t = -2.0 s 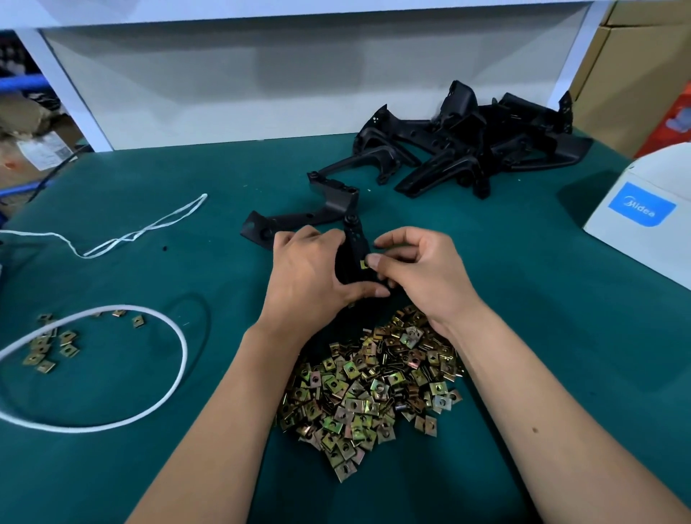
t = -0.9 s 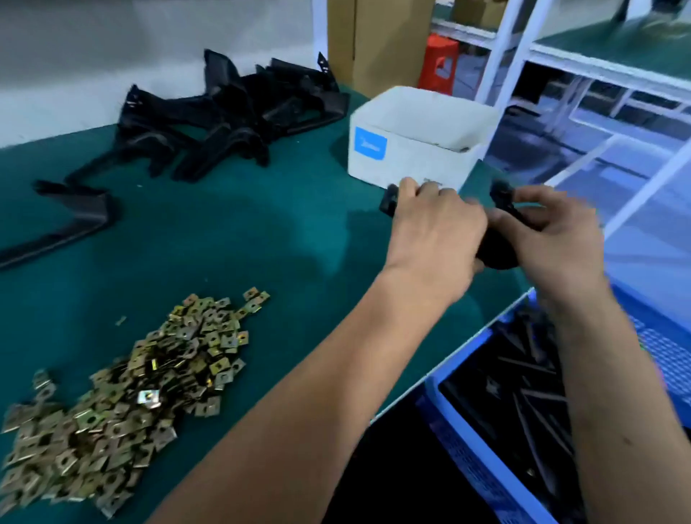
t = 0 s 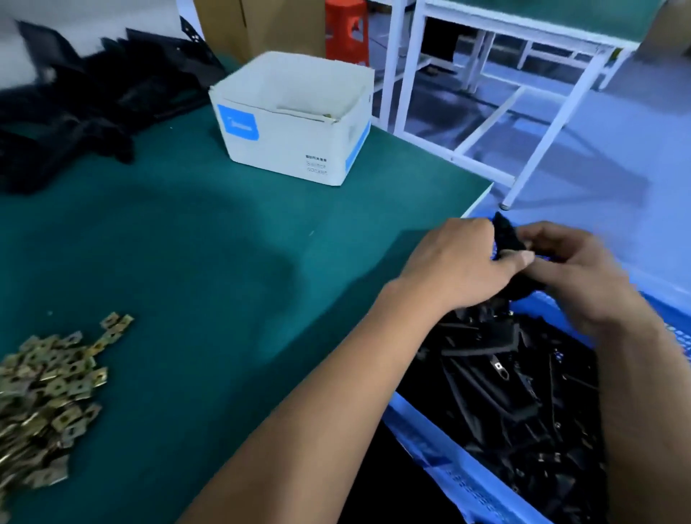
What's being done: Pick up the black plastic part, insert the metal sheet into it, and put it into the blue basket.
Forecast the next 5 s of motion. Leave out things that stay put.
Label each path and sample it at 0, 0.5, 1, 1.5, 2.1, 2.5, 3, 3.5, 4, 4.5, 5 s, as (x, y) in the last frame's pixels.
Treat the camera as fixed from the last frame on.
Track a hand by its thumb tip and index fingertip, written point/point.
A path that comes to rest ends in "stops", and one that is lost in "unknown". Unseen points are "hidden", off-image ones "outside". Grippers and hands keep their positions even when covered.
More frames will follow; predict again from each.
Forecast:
black plastic bracket: (512, 265) (266, 263) outside outside outside outside outside outside outside outside (522, 236)
brass metal clip: hidden hidden (0, 282) hidden hidden hidden hidden outside (2, 314) hidden hidden

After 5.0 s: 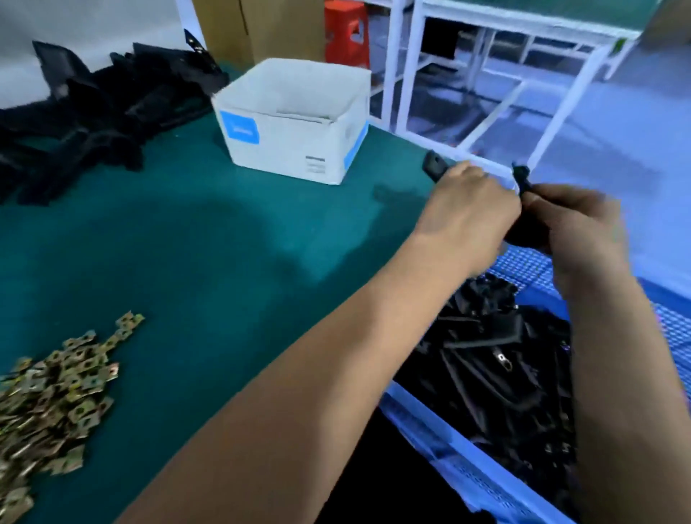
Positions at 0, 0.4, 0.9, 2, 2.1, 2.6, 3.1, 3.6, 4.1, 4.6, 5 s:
black plastic bracket: (523, 227) (489, 327) hidden hidden hidden hidden hidden hidden hidden hidden hidden
left hand: (510, 242)/(502, 206) (482, 371)/(464, 344) (494, 219)/(500, 214) outside outside outside outside outside outside outside outside
right hand: (520, 202)/(515, 198) (502, 319)/(508, 315) (526, 218)/(524, 206) outside outside outside outside outside outside outside outside

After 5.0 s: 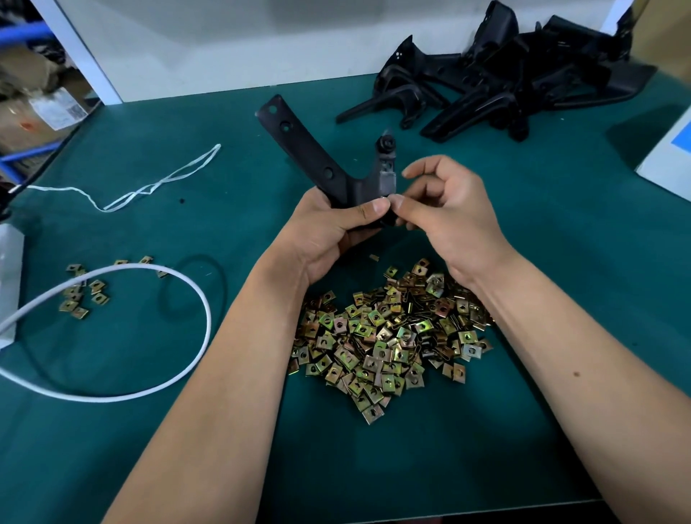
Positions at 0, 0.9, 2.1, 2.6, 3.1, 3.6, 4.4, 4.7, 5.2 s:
black plastic bracket: (348, 188) (315, 199) (341, 206) (347, 208) (349, 209) (354, 212) (357, 211) (404, 204) outside
brass metal clip: (390, 200) (353, 210) (376, 216) (381, 219) (382, 219) (389, 219) (394, 217) hidden hidden
left hand: (385, 209)/(386, 194) (348, 175)/(320, 183) (374, 184)/(359, 185) (380, 188)/(369, 191) (381, 188)/(370, 190) (386, 190)/(365, 202) (384, 195)/(366, 197) (412, 186)/(405, 178) outside
right hand: (393, 200)/(406, 181) (391, 244)/(392, 243) (396, 178)/(394, 192) (401, 179)/(390, 194) (397, 183)/(392, 191) (403, 183)/(398, 194) (414, 169)/(400, 194) (439, 161)/(429, 201) outside

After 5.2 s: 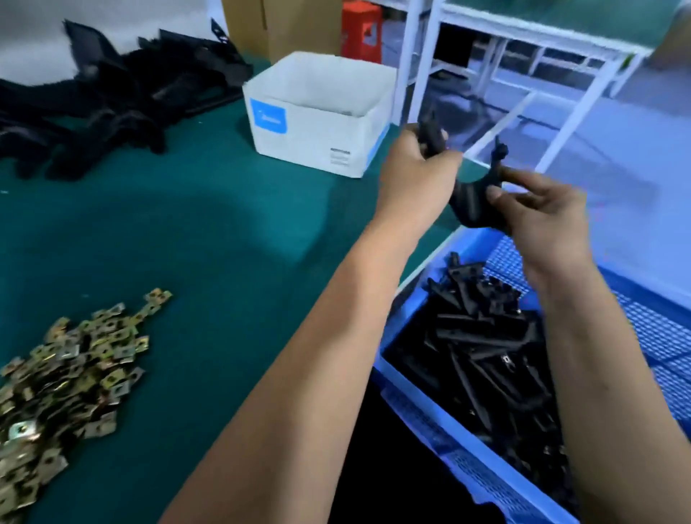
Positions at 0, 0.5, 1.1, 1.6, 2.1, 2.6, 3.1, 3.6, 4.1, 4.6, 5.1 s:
black plastic bracket: (470, 202) (512, 322) hidden hidden hidden hidden hidden hidden hidden hidden hidden
black plastic bracket: (113, 135) (113, 135) (113, 135) (117, 134) outside outside outside outside outside outside outside
brass metal clip: hidden hidden hidden hidden hidden hidden outside (0, 272) outside outside outside
left hand: (449, 159)/(446, 149) (492, 308)/(480, 303) (260, 152)/(268, 139) (72, 174)/(77, 154) outside outside outside outside outside outside outside
right hand: (487, 197)/(488, 176) (521, 325)/(530, 320) (280, 135)/(272, 137) (75, 155)/(77, 140) outside outside outside (15, 273)/outside outside outside outside

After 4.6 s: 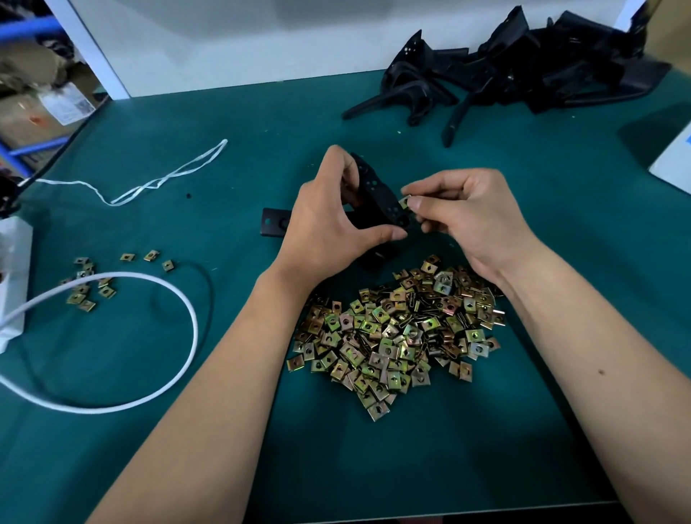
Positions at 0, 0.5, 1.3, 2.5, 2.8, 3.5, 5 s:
black plastic bracket: (370, 204) (372, 206) (374, 204) (371, 210) (377, 206) (383, 208) outside
brass metal clip: (405, 202) (407, 203) (395, 214) hidden hidden hidden hidden
brass metal clip: hidden hidden hidden (414, 178) (415, 181) (404, 190) outside
left hand: (407, 229)/(349, 188) (410, 231)/(352, 188) (412, 234)/(354, 186) (394, 207)/(351, 197) (404, 217)/(361, 187) (422, 229)/(388, 172) outside
right hand: (409, 205)/(405, 194) (408, 195)/(406, 194) (395, 205)/(401, 189) (420, 182)/(414, 176) (422, 184)/(408, 173) (409, 191)/(408, 181) outside

